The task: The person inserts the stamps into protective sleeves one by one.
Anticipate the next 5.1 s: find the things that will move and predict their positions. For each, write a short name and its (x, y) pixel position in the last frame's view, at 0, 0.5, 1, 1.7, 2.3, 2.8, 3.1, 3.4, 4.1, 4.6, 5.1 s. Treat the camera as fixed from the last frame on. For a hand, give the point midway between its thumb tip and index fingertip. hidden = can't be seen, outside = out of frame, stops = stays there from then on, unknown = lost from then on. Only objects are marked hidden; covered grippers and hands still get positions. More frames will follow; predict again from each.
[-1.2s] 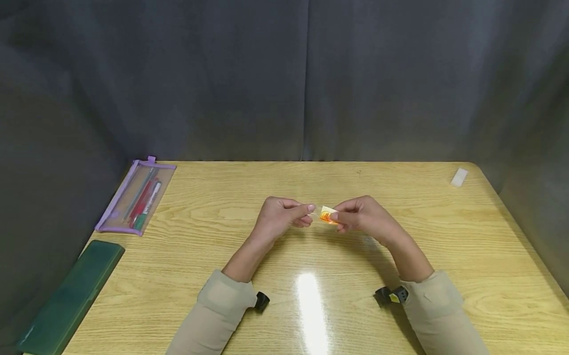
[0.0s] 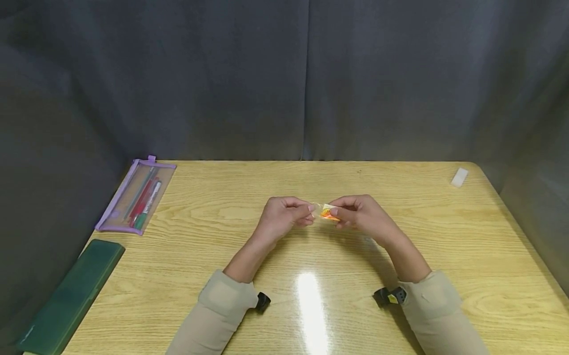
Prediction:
yellow and orange stamp: (330, 212) (331, 215) (333, 218) (334, 205) (330, 213) (330, 215) (329, 212) (326, 214) (325, 213) (319, 213) (318, 214)

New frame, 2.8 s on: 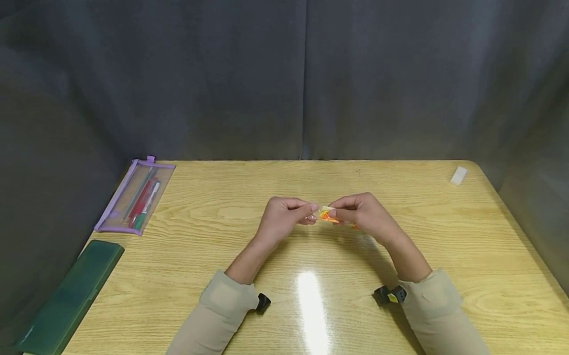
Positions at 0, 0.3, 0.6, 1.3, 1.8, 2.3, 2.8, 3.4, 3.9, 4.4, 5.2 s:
yellow and orange stamp: (329, 214) (328, 212) (325, 214) (324, 213) (318, 213) stops

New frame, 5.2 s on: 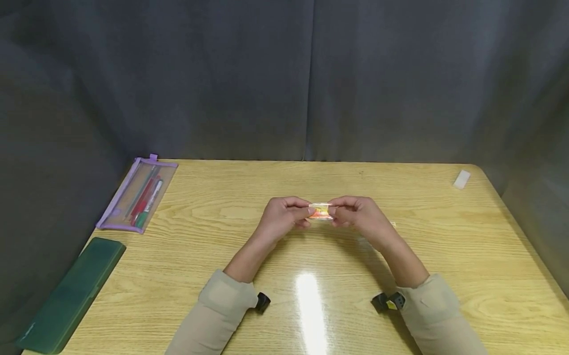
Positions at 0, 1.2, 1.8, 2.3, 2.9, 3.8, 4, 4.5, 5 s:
yellow and orange stamp: (320, 211) (323, 219) (318, 209) (321, 209) (327, 199) (324, 206) stops
clear plastic stamp sleeve: (320, 211) (323, 219) (318, 209) (321, 209) (327, 199) (324, 206) stops
left hand: (314, 208) (319, 213) (314, 202) (316, 199) (318, 195) (316, 198) (316, 199) (317, 199) (323, 194)
right hand: (327, 208) (328, 206) (325, 206) (331, 202) (336, 197) (333, 206) (334, 208) (336, 207) (347, 197)

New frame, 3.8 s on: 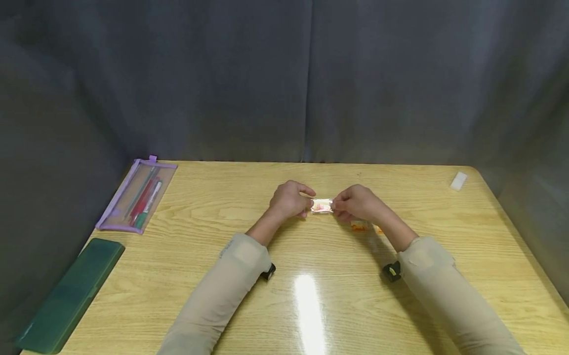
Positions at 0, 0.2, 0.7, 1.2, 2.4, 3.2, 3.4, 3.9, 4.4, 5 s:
yellow and orange stamp: (359, 226) (359, 226) (359, 226) (359, 226) (359, 226) (359, 226) (359, 226) (360, 225) (361, 221) (364, 205)
clear plastic stamp sleeve: hidden hidden hidden (361, 242) (361, 242) (361, 242) (361, 242) (362, 241) (366, 241) (355, 228)
left hand: (314, 198) (314, 200) (315, 200) (321, 194) (344, 228) (353, 237) (357, 240) (355, 241) (352, 244) (339, 230)
right hand: (331, 206) (332, 209) (334, 208) (344, 197) (370, 209) (362, 219) (360, 219) (358, 222) (362, 214) (367, 203)

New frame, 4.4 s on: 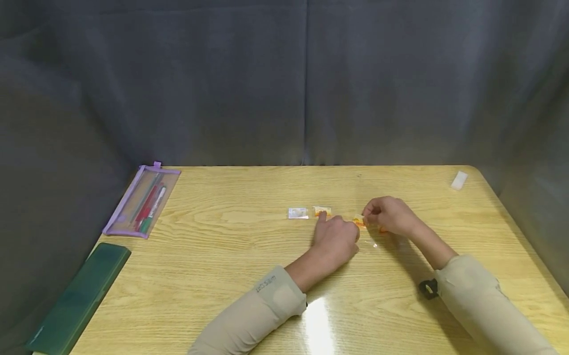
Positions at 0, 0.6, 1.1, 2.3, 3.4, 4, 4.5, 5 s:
yellow and orange stamp: (360, 222) (363, 206) (358, 206) (346, 207) (344, 207) (342, 204) stops
clear plastic stamp sleeve: (365, 242) (354, 230) (326, 207) (314, 197) (319, 207) (319, 208) (318, 205) (317, 202)
left hand: (352, 245) (338, 232) (318, 213) (315, 206) (316, 205) (314, 204) stops
right hand: (362, 215) (366, 204) (360, 205) (349, 203) (346, 199) stops

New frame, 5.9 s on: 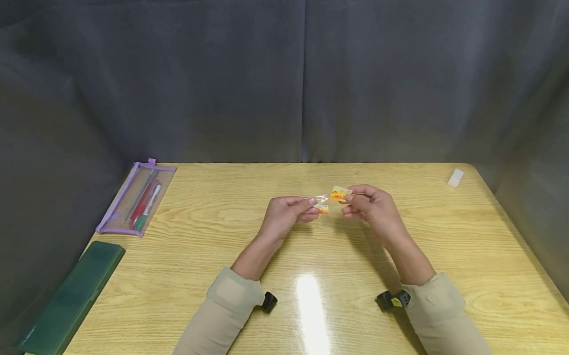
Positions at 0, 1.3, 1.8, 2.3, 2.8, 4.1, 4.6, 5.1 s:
yellow and orange stamp: (340, 195) (338, 207) (337, 209) (335, 208) (336, 208) (339, 205) stops
right hand: (344, 194) (340, 207) (340, 207) (337, 207) (338, 209) (341, 205) stops

